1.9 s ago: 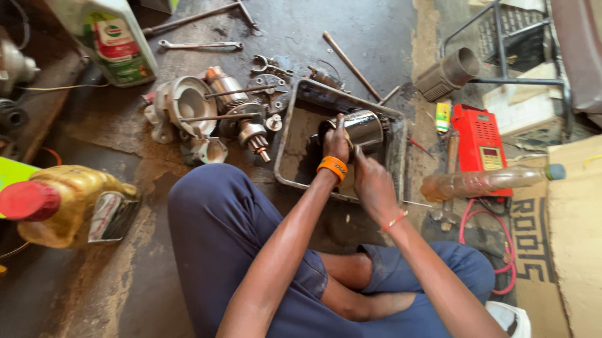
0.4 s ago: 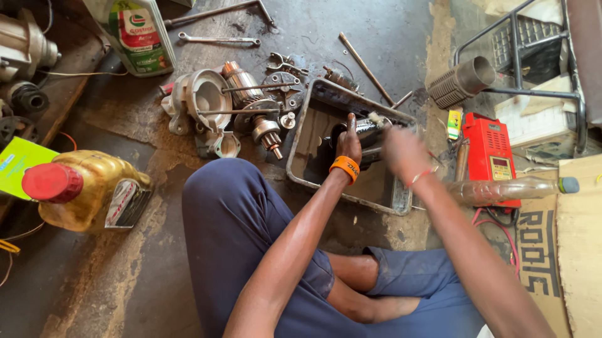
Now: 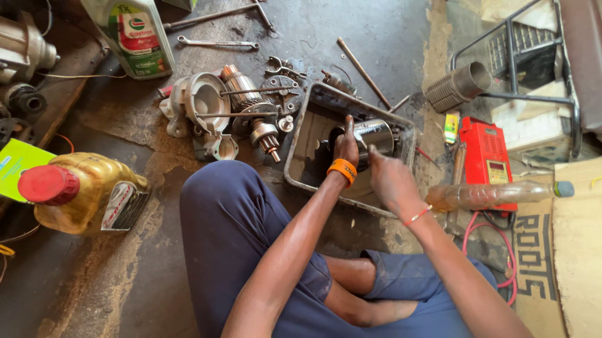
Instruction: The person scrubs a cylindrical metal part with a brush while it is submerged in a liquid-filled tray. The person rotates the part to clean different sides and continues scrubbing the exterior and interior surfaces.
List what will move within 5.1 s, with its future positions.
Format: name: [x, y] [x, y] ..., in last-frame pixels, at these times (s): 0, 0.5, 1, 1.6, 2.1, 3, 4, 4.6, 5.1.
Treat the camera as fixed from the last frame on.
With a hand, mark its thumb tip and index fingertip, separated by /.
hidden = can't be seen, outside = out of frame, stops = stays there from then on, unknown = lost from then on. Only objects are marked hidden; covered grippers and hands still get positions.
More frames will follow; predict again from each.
black cylindrical metal motor housing: [369, 141] [364, 137] [363, 137] [365, 141] [379, 138] [365, 138] [380, 150] [360, 143] [356, 139]
small cleaning brush: [365, 146] [394, 161] [391, 157] [391, 179] [389, 174] [400, 150] [397, 196] [383, 193] [360, 191]
left hand: [347, 115]/[354, 143] [363, 132]/[361, 133] [360, 131]/[356, 127] [364, 131]/[355, 130] [372, 157]/[356, 138] [351, 161]/[341, 140] [357, 173]/[406, 143] [370, 168]/[384, 119] [334, 160]/[355, 113]
right hand: [384, 151]/[381, 151] [404, 183]/[403, 171] [395, 167]/[396, 155] [398, 190]/[397, 180] [403, 186]/[396, 177] [395, 171]/[388, 165] [399, 200]/[394, 191] [393, 206]/[388, 191] [378, 198]/[371, 188]

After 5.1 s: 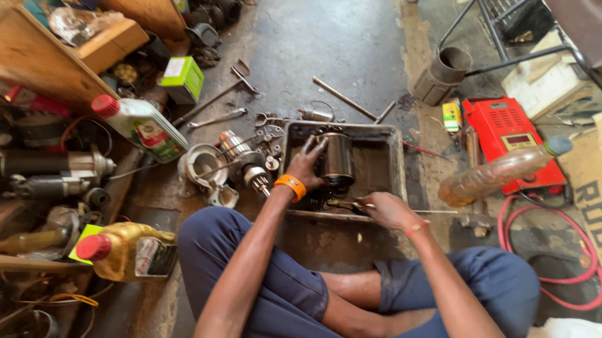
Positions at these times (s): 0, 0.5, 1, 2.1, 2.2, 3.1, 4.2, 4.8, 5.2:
black cylindrical metal motor housing: [336, 160] [348, 161] [356, 156] [359, 150] [363, 153] [367, 148] [354, 148] [357, 150] [362, 151]
small cleaning brush: [350, 206] [360, 191] hidden hidden hidden [385, 182] [363, 179] [369, 184] [373, 187]
left hand: [323, 184]/[326, 138] [337, 192]/[328, 134] [354, 187]/[329, 133] [354, 185]/[329, 131] [351, 186]/[332, 131] [355, 181]/[336, 130] [348, 170]/[326, 130] [351, 178]/[329, 132] [352, 181]/[333, 130]
right hand: [368, 208]/[362, 201] [364, 199]/[358, 193] [367, 193]/[364, 188] [372, 184]/[369, 183] [371, 185]/[367, 182] [395, 188]/[387, 184] [377, 190]/[369, 183] [367, 187]/[364, 184] [371, 187]/[371, 186]

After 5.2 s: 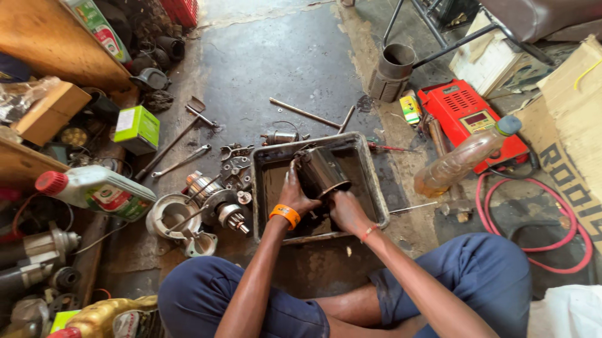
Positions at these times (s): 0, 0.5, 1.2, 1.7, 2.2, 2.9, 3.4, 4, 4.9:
black cylindrical metal motor housing: [323, 172] [324, 176] [321, 175] [318, 175] [312, 177] [314, 179] [315, 180] [314, 177] [310, 175]
small cleaning brush: [340, 206] [346, 209] [328, 202] [328, 203] [328, 204] hidden hidden [333, 206] [321, 210]
right hand: [339, 205]/[339, 204] [359, 217]/[348, 211] [338, 211]/[331, 209] [338, 207]/[333, 205] [335, 211]/[330, 209] [332, 211]/[325, 207] [329, 209]/[322, 204] [342, 215]/[336, 212] [340, 217]/[333, 214]

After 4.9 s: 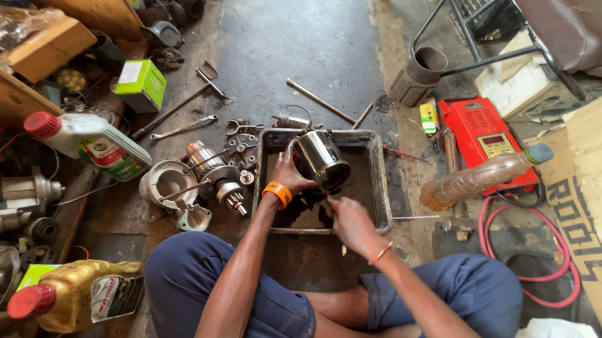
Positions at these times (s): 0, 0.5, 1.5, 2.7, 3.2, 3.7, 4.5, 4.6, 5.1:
black cylindrical metal motor housing: [322, 160] [324, 161] [332, 159] [339, 161] [338, 160] [336, 163] stops
small cleaning brush: [328, 197] [334, 198] [343, 200] hidden hidden hidden [348, 184] [344, 188] [342, 191]
left hand: [317, 184]/[293, 137] [323, 191]/[295, 141] [323, 193]/[301, 134] [334, 199]/[309, 140] [333, 195]/[308, 142] [333, 196]/[305, 143] [331, 198]/[304, 143] [332, 196]/[306, 140] [332, 195]/[309, 143]
right hand: [346, 206]/[339, 203] [333, 200]/[332, 197] [352, 206]/[350, 201] [362, 193]/[354, 186] [360, 195]/[355, 194] [361, 196]/[355, 193] [357, 198]/[349, 188] [356, 200]/[347, 190] [350, 198]/[345, 194]

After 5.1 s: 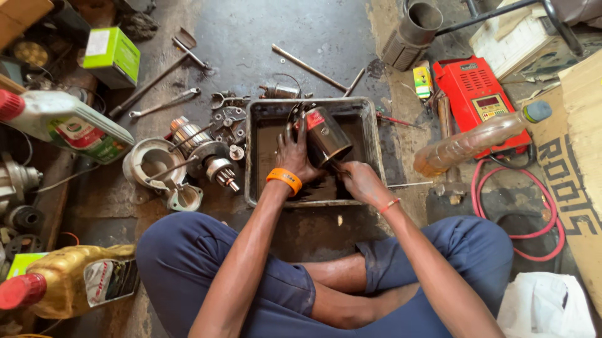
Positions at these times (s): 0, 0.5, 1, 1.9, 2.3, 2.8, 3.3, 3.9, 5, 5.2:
small cleaning brush: [337, 165] [331, 165] [330, 168] [326, 166] [334, 167] [344, 169] [343, 183] hidden hidden [335, 164]
left hand: [327, 170]/[301, 116] [322, 162]/[292, 107] [317, 159]/[284, 110] [320, 163]/[296, 110] [317, 166]/[298, 111] [317, 177]/[298, 115] [324, 173]/[311, 108] [301, 172]/[284, 127] [307, 178]/[283, 124] [297, 157]/[282, 118]
right hand: [345, 172]/[340, 169] [345, 177]/[339, 173] [347, 175]/[339, 165] [336, 174]/[331, 168] [338, 175]/[333, 172] [348, 178]/[340, 171] [353, 193]/[344, 183] [336, 175]/[331, 174] [339, 174]/[335, 172] [346, 181]/[339, 177]

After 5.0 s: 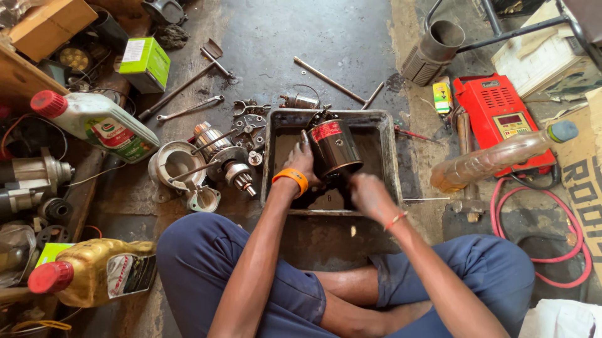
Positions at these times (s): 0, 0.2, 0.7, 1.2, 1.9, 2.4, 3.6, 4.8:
black cylindrical metal motor housing: [334, 149] [331, 148] [318, 150] [302, 153] [321, 153] [319, 150] [321, 150] [330, 151]
small cleaning brush: hidden [351, 175] [357, 193] [354, 192] [359, 184] [339, 179] hidden [341, 203]
left hand: [322, 187]/[300, 133] [313, 166]/[300, 127] [341, 173]/[331, 130] [328, 172]/[319, 119] [317, 184]/[288, 132] [309, 178]/[275, 138] [308, 181]/[291, 164] [348, 167]/[330, 129]
right hand: [353, 185]/[350, 182] [360, 193]/[353, 188] [374, 201]/[361, 191] [369, 200]/[357, 189] [364, 192]/[354, 179] [347, 187]/[343, 185] [358, 189]/[347, 181] [363, 211]/[351, 200]

